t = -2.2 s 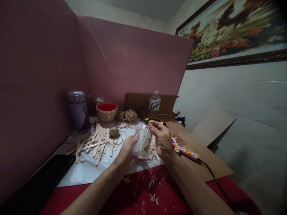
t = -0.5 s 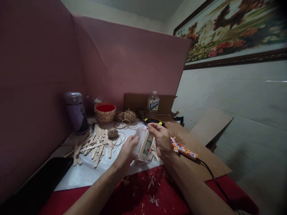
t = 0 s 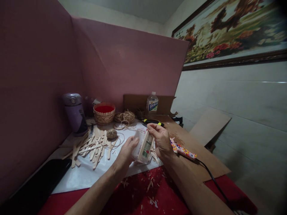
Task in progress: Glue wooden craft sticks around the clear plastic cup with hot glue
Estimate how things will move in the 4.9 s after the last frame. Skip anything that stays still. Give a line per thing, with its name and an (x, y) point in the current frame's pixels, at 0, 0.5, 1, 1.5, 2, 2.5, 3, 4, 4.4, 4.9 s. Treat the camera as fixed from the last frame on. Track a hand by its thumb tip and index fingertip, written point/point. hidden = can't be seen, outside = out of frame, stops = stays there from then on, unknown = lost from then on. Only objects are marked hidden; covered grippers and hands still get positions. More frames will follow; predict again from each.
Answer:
clear plastic cup with label: (143, 147) (143, 147) (143, 147) (133, 137) (133, 137) (133, 137) (137, 139) (140, 141) stops
wooden craft stick: (144, 145) (144, 145) (144, 145) (137, 135) (136, 133) (136, 133) (137, 135) (140, 136) stops
left hand: (139, 137)/(141, 139) (139, 137)/(141, 138) (139, 137)/(141, 139) (133, 132)/(134, 130) (132, 132)/(133, 130) (132, 133)/(134, 130) (133, 133)/(137, 130) (137, 136)/(141, 131) (138, 135)/(140, 130) (137, 136)/(138, 129)
right hand: (147, 125)/(148, 126) (147, 126)/(148, 126) (147, 126)/(148, 126) (142, 133)/(144, 123) (136, 141)/(141, 124) (136, 141)/(141, 125) (139, 137)/(143, 121) (140, 136)/(145, 121) (138, 139)/(145, 121) (140, 137)/(145, 120)

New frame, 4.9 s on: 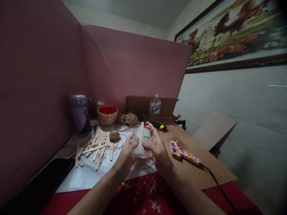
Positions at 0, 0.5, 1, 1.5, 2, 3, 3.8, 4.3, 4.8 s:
clear plastic cup with label: (142, 142) (142, 142) (142, 143) (141, 142) (148, 138) (153, 134) (153, 134) (144, 143) (143, 145)
wooden craft stick: (143, 138) (143, 139) (142, 140) (141, 139) (150, 134) (155, 131) (155, 131) (145, 140) (143, 142)
wooden craft stick: hidden hidden hidden hidden hidden hidden (123, 146) (130, 134) (135, 140)
left hand: (140, 137)/(141, 131) (142, 139)/(140, 130) (142, 140)/(139, 131) (138, 135)/(140, 132) (120, 128)/(119, 132) (111, 154)/(108, 151) (129, 142)/(124, 151) (135, 139)/(131, 141) (139, 143)/(135, 146)
right hand: (143, 139)/(148, 122) (145, 136)/(149, 121) (145, 136)/(147, 122) (147, 132)/(141, 127) (152, 130)/(148, 127) (157, 125)/(151, 122) (157, 124)/(150, 122) (146, 134)/(143, 132) (144, 134)/(140, 134)

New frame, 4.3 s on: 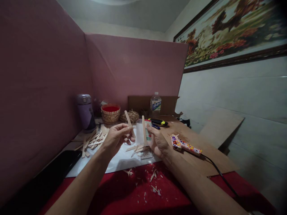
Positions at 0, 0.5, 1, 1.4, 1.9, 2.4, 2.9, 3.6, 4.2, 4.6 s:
wooden craft stick: (130, 125) (134, 130) (137, 132) (137, 132) (137, 134) (138, 134) (139, 132) stops
left hand: (134, 128)/(131, 131) (138, 132)/(135, 135) (141, 135)/(136, 136) (141, 135)/(136, 135) (141, 135)/(136, 136) (143, 136)/(136, 138) (138, 127)/(132, 131) (143, 134)/(140, 127) stops
right hand: (145, 124)/(142, 124) (143, 125)/(139, 127) (142, 126)/(138, 129) (142, 126)/(138, 127) (142, 127)/(139, 128) (141, 128)/(139, 129) (142, 126)/(138, 125) (143, 125)/(138, 126) stops

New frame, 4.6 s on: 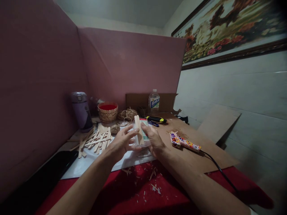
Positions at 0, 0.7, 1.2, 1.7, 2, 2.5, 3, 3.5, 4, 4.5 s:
clear plastic cup with label: (141, 134) (139, 133) (139, 133) (137, 131) (134, 129) (136, 130) stops
wooden craft stick: (140, 130) (141, 131) (140, 132) (134, 129) (130, 127) (132, 128) (135, 125) (133, 127) stops
wooden craft stick: (138, 130) (139, 131) (138, 132) (131, 129) (127, 128) (129, 129) (131, 127) stops
left hand: (141, 129)/(139, 124) (139, 127)/(134, 124) (139, 127)/(135, 123) (135, 125)/(136, 128) (132, 123)/(132, 126) (133, 123)/(133, 127) (133, 123)/(132, 122) (134, 124)/(132, 123) (135, 123)/(131, 125) (136, 125)/(132, 125)
right hand: (141, 122)/(138, 125) (141, 123)/(137, 122) (142, 123)/(136, 122) (144, 123)/(140, 118) (131, 139)/(140, 115) (132, 139)/(139, 116) (133, 136)/(140, 115) (135, 135)/(138, 115) (142, 127)/(139, 115) (137, 130)/(139, 116)

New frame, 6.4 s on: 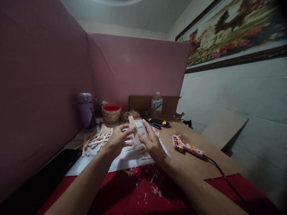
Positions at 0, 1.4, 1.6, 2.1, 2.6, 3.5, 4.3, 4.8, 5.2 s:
clear plastic cup with label: (139, 131) (138, 131) (138, 131) (135, 128) (125, 122) (131, 134) stops
wooden craft stick: (136, 130) (134, 129) (134, 129) (133, 126) (126, 123) (132, 136) stops
wooden craft stick: (134, 130) (132, 130) (132, 130) (130, 127) (124, 124) (130, 136) stops
pile of cut craft stick pieces: (142, 150) (142, 150) (142, 150) (142, 150) (152, 141) stops
left hand: (138, 126)/(133, 127) (137, 126)/(134, 126) (137, 126)/(134, 126) (134, 124)/(130, 121) (129, 123)/(119, 115) (134, 136)/(128, 127) stops
right hand: (138, 132)/(141, 118) (133, 141)/(141, 118) (133, 141)/(141, 118) (138, 135)/(141, 118) (128, 151)/(129, 155) (142, 140)/(143, 144) (142, 132)/(135, 121) (140, 135)/(129, 125) (139, 135)/(130, 126)

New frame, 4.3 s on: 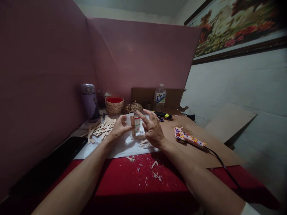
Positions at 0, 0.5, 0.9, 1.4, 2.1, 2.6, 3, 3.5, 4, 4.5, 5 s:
clear plastic cup with label: (134, 125) (132, 125) (132, 125) (132, 121) (133, 122) (133, 122) (134, 122) (136, 124) (138, 122) (139, 121) (140, 119)
wooden craft stick: (134, 127) (134, 127) (134, 127) (131, 120) (131, 120) (131, 121) (131, 121) (133, 122) (138, 119) (140, 117) (141, 114)
wooden craft stick: (132, 127) (132, 127) (132, 127) (129, 121) (128, 121) (129, 122) (129, 121) (131, 123) (131, 128) (127, 147) (127, 147)
left hand: (135, 126)/(130, 118) (136, 127)/(130, 118) (136, 127)/(130, 119) (132, 119)/(128, 116) (132, 119)/(131, 119) (132, 119)/(129, 120) (133, 119)/(131, 120) (135, 121)/(134, 121) (134, 120)/(133, 121) (132, 120)/(130, 118) (136, 118)/(138, 118)
right hand: (143, 123)/(137, 112) (141, 126)/(131, 116) (141, 126)/(132, 117) (142, 123)/(140, 113) (137, 130)/(132, 120) (136, 131)/(131, 121) (138, 125)/(137, 115) (136, 124)/(135, 119) (139, 122)/(137, 119) (142, 120)/(140, 119) (143, 118)/(140, 117)

